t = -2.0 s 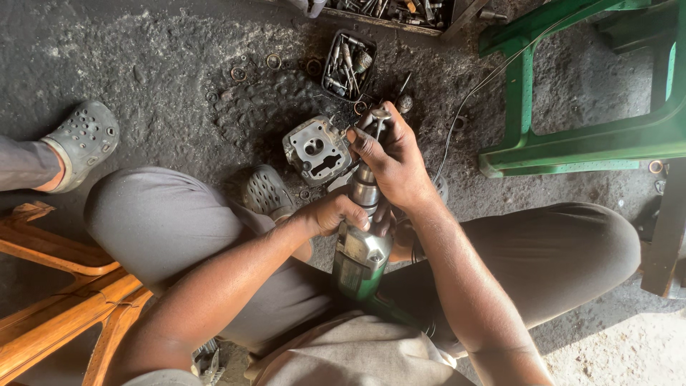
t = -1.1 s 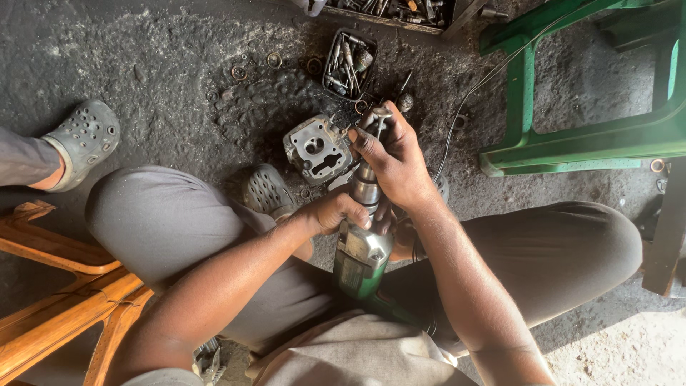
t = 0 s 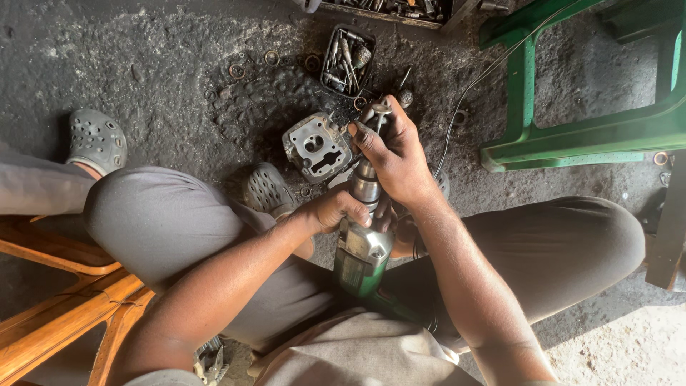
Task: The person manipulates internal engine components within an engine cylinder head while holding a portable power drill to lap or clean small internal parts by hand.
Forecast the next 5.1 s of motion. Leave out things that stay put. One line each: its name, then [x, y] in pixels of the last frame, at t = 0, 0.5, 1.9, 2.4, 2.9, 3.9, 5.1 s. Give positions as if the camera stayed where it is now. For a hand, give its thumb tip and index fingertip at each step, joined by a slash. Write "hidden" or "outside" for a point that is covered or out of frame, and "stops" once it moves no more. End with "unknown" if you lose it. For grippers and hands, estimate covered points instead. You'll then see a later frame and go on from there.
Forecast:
right hand: [351, 130]/[366, 129] [351, 130]/[364, 130] [356, 135]/[358, 122] [358, 134]/[359, 117] [362, 133]/[362, 114] [362, 133]/[364, 116] [360, 136]/[363, 122]

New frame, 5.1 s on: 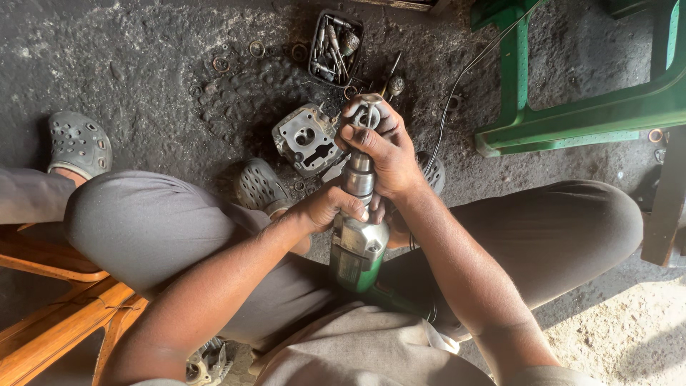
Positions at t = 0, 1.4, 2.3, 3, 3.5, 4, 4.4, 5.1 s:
right hand: [347, 129]/[350, 114] [346, 135]/[350, 120] [345, 135]/[350, 120] [350, 135]/[352, 121] [350, 131]/[351, 114] [348, 130]/[351, 114] [349, 126]/[352, 111] [345, 116]/[343, 97]

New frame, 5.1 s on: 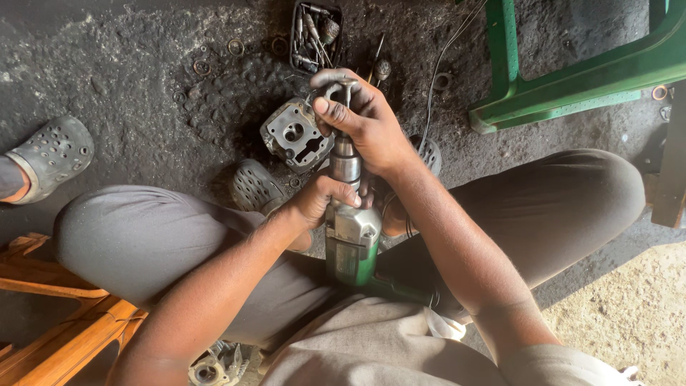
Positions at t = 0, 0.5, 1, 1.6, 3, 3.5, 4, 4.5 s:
right hand: [320, 107]/[316, 87] [321, 104]/[325, 85] [320, 102]/[332, 89] [330, 92]/[341, 84] [335, 88]/[359, 90] [331, 90]/[361, 88] [335, 88]/[359, 84] [335, 90]/[365, 83]

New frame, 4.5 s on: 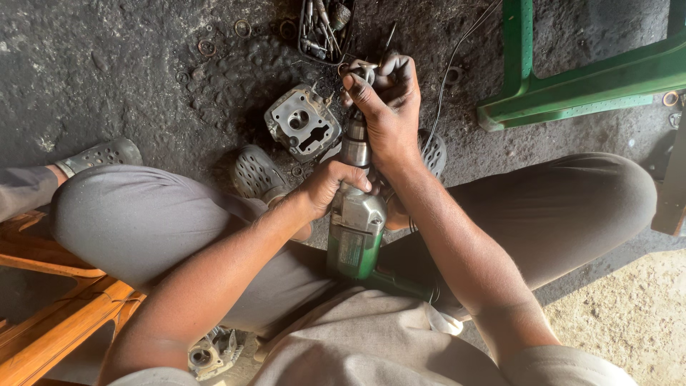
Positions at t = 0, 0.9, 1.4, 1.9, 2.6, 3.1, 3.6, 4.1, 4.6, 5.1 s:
right hand: [350, 80]/[381, 74] [343, 84]/[356, 66] [334, 82]/[336, 55] [342, 77]/[347, 41] [354, 70]/[367, 49] [358, 73]/[373, 51] [357, 72]/[369, 54] [346, 86]/[365, 56] [345, 80]/[373, 57] [332, 85]/[335, 64]

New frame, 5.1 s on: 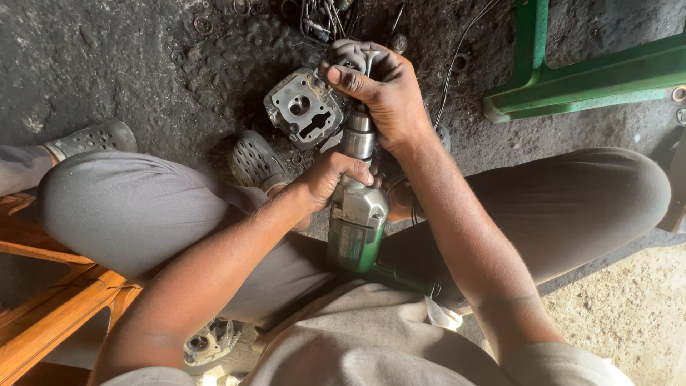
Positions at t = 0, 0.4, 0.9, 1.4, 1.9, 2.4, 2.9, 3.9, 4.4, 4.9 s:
right hand: [336, 73]/[339, 50] [339, 66]/[333, 58] [357, 57]/[348, 63] [357, 59]/[352, 67] [352, 60]/[352, 65] [350, 59]/[352, 66] [343, 63]/[350, 66] [359, 68]/[366, 65] stops

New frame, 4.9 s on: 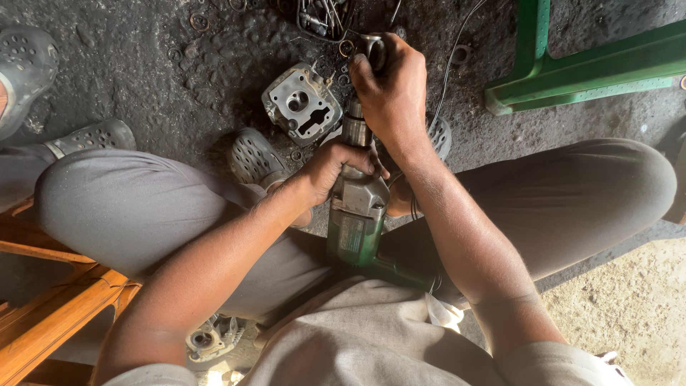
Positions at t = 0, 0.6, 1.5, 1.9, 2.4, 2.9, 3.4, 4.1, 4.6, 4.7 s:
green and silver power drill: [358, 197] [358, 197] [358, 199] [358, 199] [357, 199] [359, 201] [360, 202] [357, 206] [361, 216] [360, 220]
metal engine valve: [370, 45] [371, 45] [370, 45] [369, 45] [367, 48] [370, 48] [372, 49] [364, 55] [376, 73] [378, 68]
left hand: [366, 168]/[376, 165] [368, 167]/[376, 165] [368, 167]/[377, 166] [365, 167]/[372, 160] [364, 167]/[374, 163] [368, 169]/[374, 167] [372, 169]/[376, 166] [366, 177]/[372, 171] [367, 195]/[387, 169] [365, 203]/[389, 177]
right hand: [356, 59]/[363, 62] [356, 61]/[362, 54] [355, 59]/[361, 56] [345, 55]/[355, 48] [342, 61]/[355, 47] [353, 62]/[366, 43] [354, 61]/[374, 40] [388, 24]/[362, 21] [400, 27]/[380, 61] [402, 19]/[378, 50]

